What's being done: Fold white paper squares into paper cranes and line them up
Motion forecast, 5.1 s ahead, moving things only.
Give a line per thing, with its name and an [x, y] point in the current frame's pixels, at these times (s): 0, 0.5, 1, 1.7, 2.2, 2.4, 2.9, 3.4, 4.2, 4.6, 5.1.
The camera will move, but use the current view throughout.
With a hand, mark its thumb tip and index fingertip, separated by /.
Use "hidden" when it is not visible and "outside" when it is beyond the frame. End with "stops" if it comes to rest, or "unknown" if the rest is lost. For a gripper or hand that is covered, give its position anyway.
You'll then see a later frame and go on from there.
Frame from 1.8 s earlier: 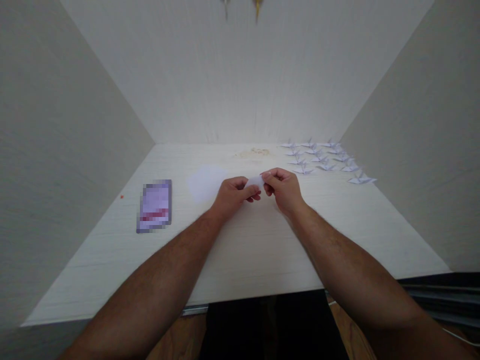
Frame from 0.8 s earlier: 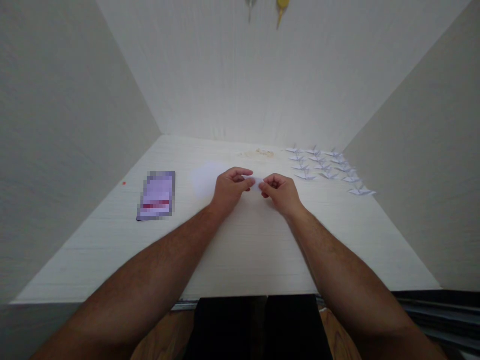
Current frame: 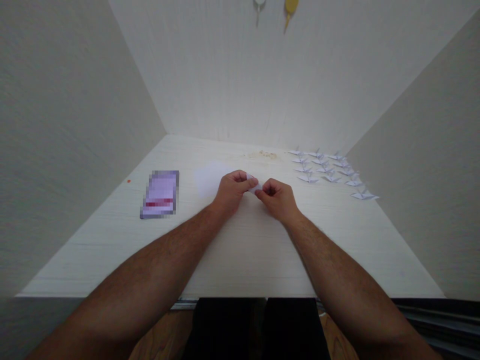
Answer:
left hand: [259, 181]/[250, 183] [255, 174]/[245, 184] [258, 178]/[251, 187] [260, 180]/[256, 184] [261, 186]/[253, 190] [258, 183]/[252, 188] [259, 183]/[255, 186] [261, 187]/[259, 190] stops
right hand: [256, 191]/[265, 196] [255, 194]/[263, 198] [256, 194]/[264, 197] [255, 194]/[263, 197] [255, 192]/[262, 194] [262, 185]/[265, 180] [265, 184]/[260, 181] [262, 187]/[264, 188] [262, 187]/[261, 192] stops

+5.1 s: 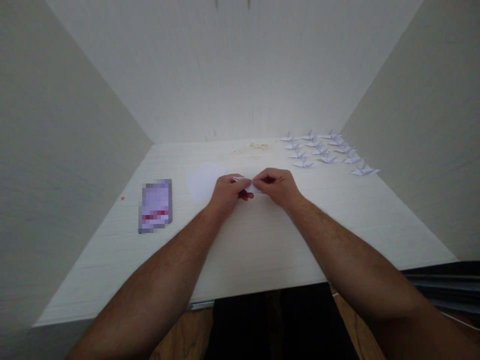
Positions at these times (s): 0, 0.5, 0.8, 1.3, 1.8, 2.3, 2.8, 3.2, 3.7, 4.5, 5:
left hand: [252, 182]/[250, 186] [252, 182]/[250, 187] [253, 181]/[251, 187] [253, 182]/[251, 189] [250, 183]/[249, 186] [252, 183]/[250, 186] [252, 182]/[249, 188] [252, 181]/[248, 185] [253, 183]/[248, 186] [253, 180]/[248, 179] [231, 159]/[241, 171]

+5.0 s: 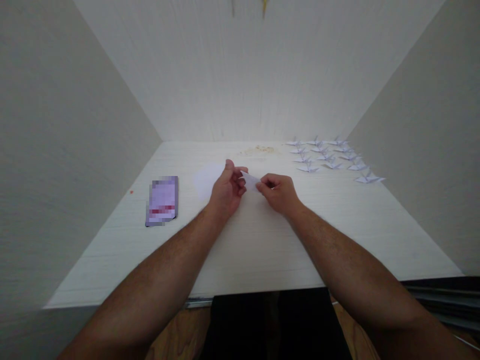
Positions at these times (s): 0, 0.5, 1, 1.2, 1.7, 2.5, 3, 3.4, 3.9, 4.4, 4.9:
left hand: [238, 160]/[246, 172] [253, 174]/[250, 181] [256, 178]/[248, 185] [252, 175]/[248, 183] [256, 180]/[255, 177] [259, 182]/[255, 185] [257, 184]/[257, 192] [254, 182]/[255, 189] stops
right hand: [258, 184]/[261, 192] [256, 185]/[261, 192] [256, 183]/[259, 188] [258, 182]/[260, 188] [263, 173]/[266, 180] [259, 180]/[261, 181] [259, 182]/[259, 185] [258, 184]/[256, 187] [260, 179]/[259, 181] stops

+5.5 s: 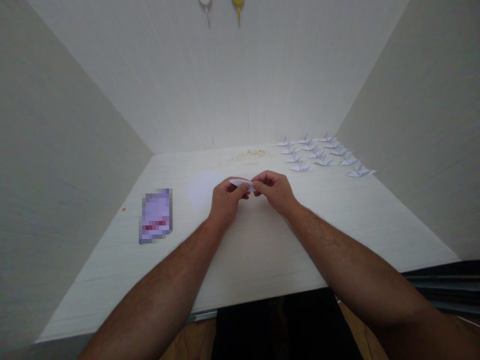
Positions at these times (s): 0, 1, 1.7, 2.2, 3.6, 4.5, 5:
partly folded white origami paper: [243, 183] [241, 182] [240, 185] [242, 186] [249, 189] [253, 181] [251, 182]

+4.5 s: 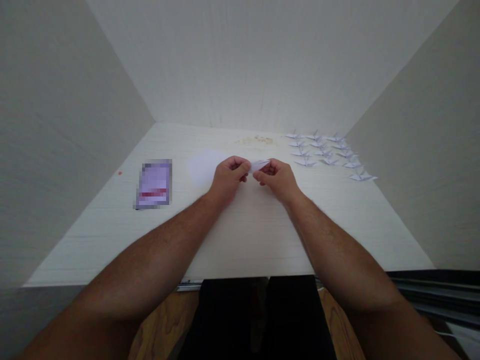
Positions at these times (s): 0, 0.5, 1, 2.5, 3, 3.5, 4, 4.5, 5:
partly folded white origami paper: [257, 166] [255, 167] [252, 167] stops
left hand: [252, 165]/[248, 167] [258, 170]/[251, 174] [258, 168]/[256, 174] [254, 170]/[253, 173] [254, 170]/[253, 173] [254, 169]/[253, 173] [252, 170]/[252, 173] stops

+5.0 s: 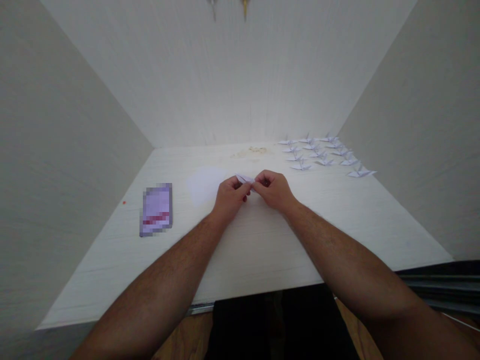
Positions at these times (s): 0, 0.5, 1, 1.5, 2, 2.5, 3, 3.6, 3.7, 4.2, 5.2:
left hand: [251, 185]/[249, 189] [253, 183]/[248, 183] [249, 178]/[244, 182] [253, 182]/[246, 189] [249, 179]/[244, 185] [253, 180]/[247, 186] [248, 179]/[246, 186] [246, 178]/[243, 182] [243, 174]/[244, 182] [252, 182]/[248, 185] [253, 183]/[247, 187]

